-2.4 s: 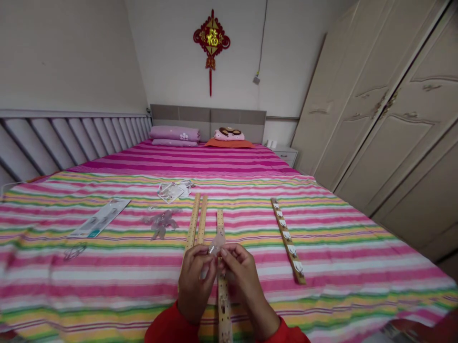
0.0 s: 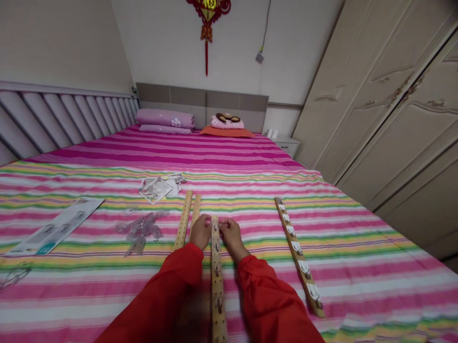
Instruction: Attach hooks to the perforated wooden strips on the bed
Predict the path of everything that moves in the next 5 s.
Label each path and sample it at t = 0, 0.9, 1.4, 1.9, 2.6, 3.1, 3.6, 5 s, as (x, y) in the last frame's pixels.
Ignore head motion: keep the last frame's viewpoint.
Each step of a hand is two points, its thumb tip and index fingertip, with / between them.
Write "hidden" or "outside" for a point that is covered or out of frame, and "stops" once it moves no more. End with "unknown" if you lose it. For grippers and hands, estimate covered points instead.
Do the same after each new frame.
perforated wooden strip with clear hooks: (217, 278) (217, 278) (217, 278) (215, 290) (216, 288) (229, 279) (243, 271) (288, 250)
clear adhesive hook: (215, 225) (215, 229) (214, 227) (214, 228) (214, 226) (222, 218) (230, 211) (275, 203)
left hand: (210, 224)/(213, 220) (213, 229)/(218, 229) (211, 230)/(214, 222) (211, 228)/(215, 220) (146, 257)/(149, 250) (151, 259)/(153, 254) stops
right hand: (219, 223)/(220, 223) (214, 227)/(209, 227) (227, 240)/(224, 238) outside outside unknown

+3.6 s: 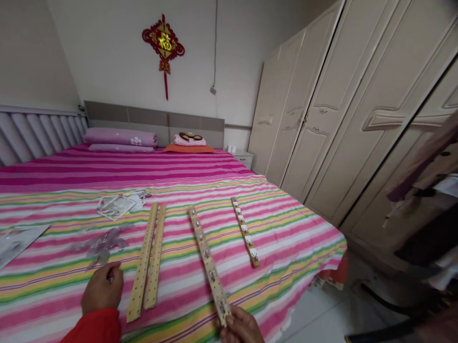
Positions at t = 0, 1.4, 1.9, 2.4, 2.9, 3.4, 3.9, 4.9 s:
perforated wooden strip with clear hooks: (208, 259) (238, 231) stops
perforated wooden strip: (155, 252) (155, 252) (155, 252) (155, 252) (161, 256) (181, 260) stops
clear adhesive hook: (192, 212) (228, 200) (227, 200) hidden hidden hidden hidden hidden
clear adhesive hook: hidden hidden hidden hidden hidden hidden (101, 260) (169, 270)
left hand: (118, 268)/(120, 265) (119, 269)/(120, 266) (117, 269)/(120, 265) (116, 270)/(120, 266) (117, 271)/(121, 267) (102, 271)/(99, 270) (103, 262)/(99, 267) (158, 288)/(165, 282)
right hand: (229, 311)/(223, 305) (251, 268)/(250, 266) (257, 267)/(258, 266) (175, 297)/(176, 314) (162, 293)/(163, 308) (192, 294)/(192, 315) (199, 294)/(192, 302) (198, 274)/(194, 287)

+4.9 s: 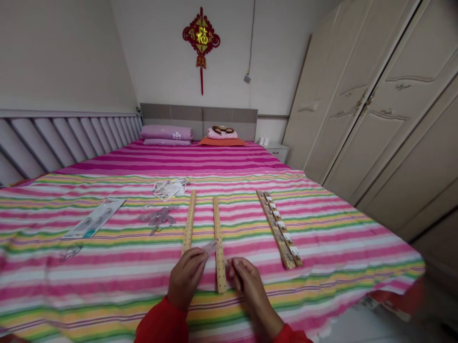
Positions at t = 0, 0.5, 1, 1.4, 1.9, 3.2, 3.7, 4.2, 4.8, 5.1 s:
clear adhesive hook: (210, 248) (223, 273) (222, 269) (222, 277) (222, 279) (222, 281) (221, 276) stops
clear adhesive hook: hidden hidden hidden hidden hidden hidden hidden hidden (154, 229) (169, 236)
left hand: (202, 261)/(208, 258) (215, 274)/(218, 274) (217, 261)/(216, 258) (218, 265)/(215, 270) (219, 266)/(216, 276) (222, 261)/(216, 277) (220, 260)/(216, 277) (160, 236)/(157, 236) (151, 236)/(149, 237) (171, 244)/(166, 241)
right hand: (236, 258)/(231, 267) (227, 265)/(226, 270) (228, 269)/(230, 265) (227, 271)/(231, 272) (226, 273)/(230, 275) (222, 280)/(224, 287) (222, 277)/(222, 284) (233, 266)/(233, 275) (229, 256)/(231, 267) (220, 255)/(221, 263)

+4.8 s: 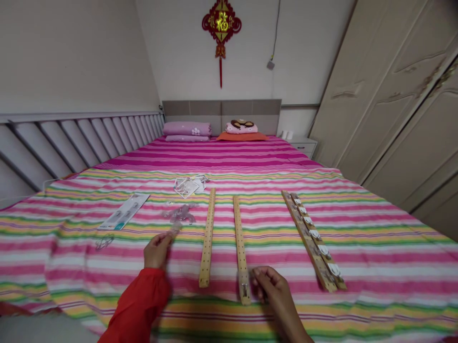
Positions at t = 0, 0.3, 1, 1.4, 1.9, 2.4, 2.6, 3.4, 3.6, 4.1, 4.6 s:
clear adhesive hook: (175, 228) (190, 237) (242, 251) (243, 249) (242, 254) (242, 257) (242, 257) (242, 259) stops
left hand: (173, 234)/(170, 235) (192, 247)/(187, 243) (242, 261)/(238, 257) (241, 255)/(239, 251) (242, 252)/(238, 251) (239, 253)/(238, 254) (239, 253)/(238, 255) (239, 255)/(241, 250) (239, 258)/(241, 248) (239, 260)/(241, 247) (190, 220)/(188, 224)
right hand: (255, 268)/(256, 279) (246, 268)/(245, 274) (248, 256)/(248, 258) (249, 247)/(250, 251) (246, 255)/(249, 257) (245, 256)/(249, 259) (246, 257)/(249, 259) (244, 259)/(243, 249) (246, 260)/(240, 247) (244, 263)/(241, 247) (252, 251)/(249, 249)

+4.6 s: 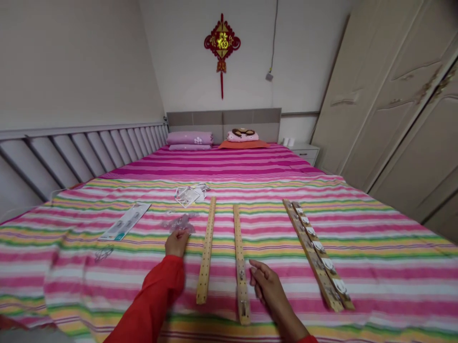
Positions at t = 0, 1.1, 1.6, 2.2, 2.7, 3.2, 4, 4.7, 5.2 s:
clear adhesive hook: (182, 228) (224, 245) (239, 257) (240, 253) stops
left hand: (190, 231)/(187, 234) (222, 253)/(223, 255) (239, 269)/(241, 266) (240, 247)/(238, 246) (236, 245)/(235, 246) (235, 247)/(235, 248) (235, 249)/(239, 243) (234, 254)/(236, 245) (183, 229)/(185, 227)
right hand: (251, 264)/(249, 262) (237, 258)/(237, 261) (241, 257)/(240, 264) (244, 251)/(246, 255) (244, 249)/(244, 251) (244, 250)/(245, 251) (244, 251)/(238, 243) (245, 249)/(245, 240) (247, 248)/(245, 246)

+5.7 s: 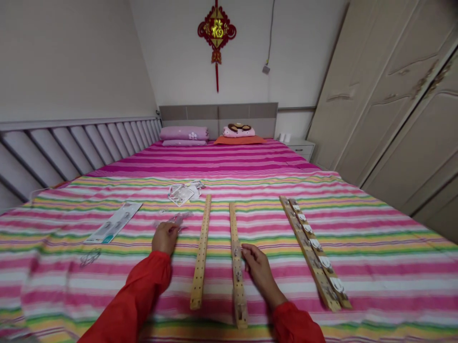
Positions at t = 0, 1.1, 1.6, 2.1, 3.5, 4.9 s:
clear adhesive hook: (174, 223) (171, 226) (173, 223) hidden (234, 251) (235, 232)
left hand: (178, 228)/(179, 227) (173, 228)/(171, 228) (169, 225)/(166, 225) unknown
right hand: (244, 248)/(242, 247) (243, 249)/(241, 248) (243, 248)/(241, 248) (243, 248)/(241, 248) (240, 255)/(236, 255) (238, 233)/(237, 232)

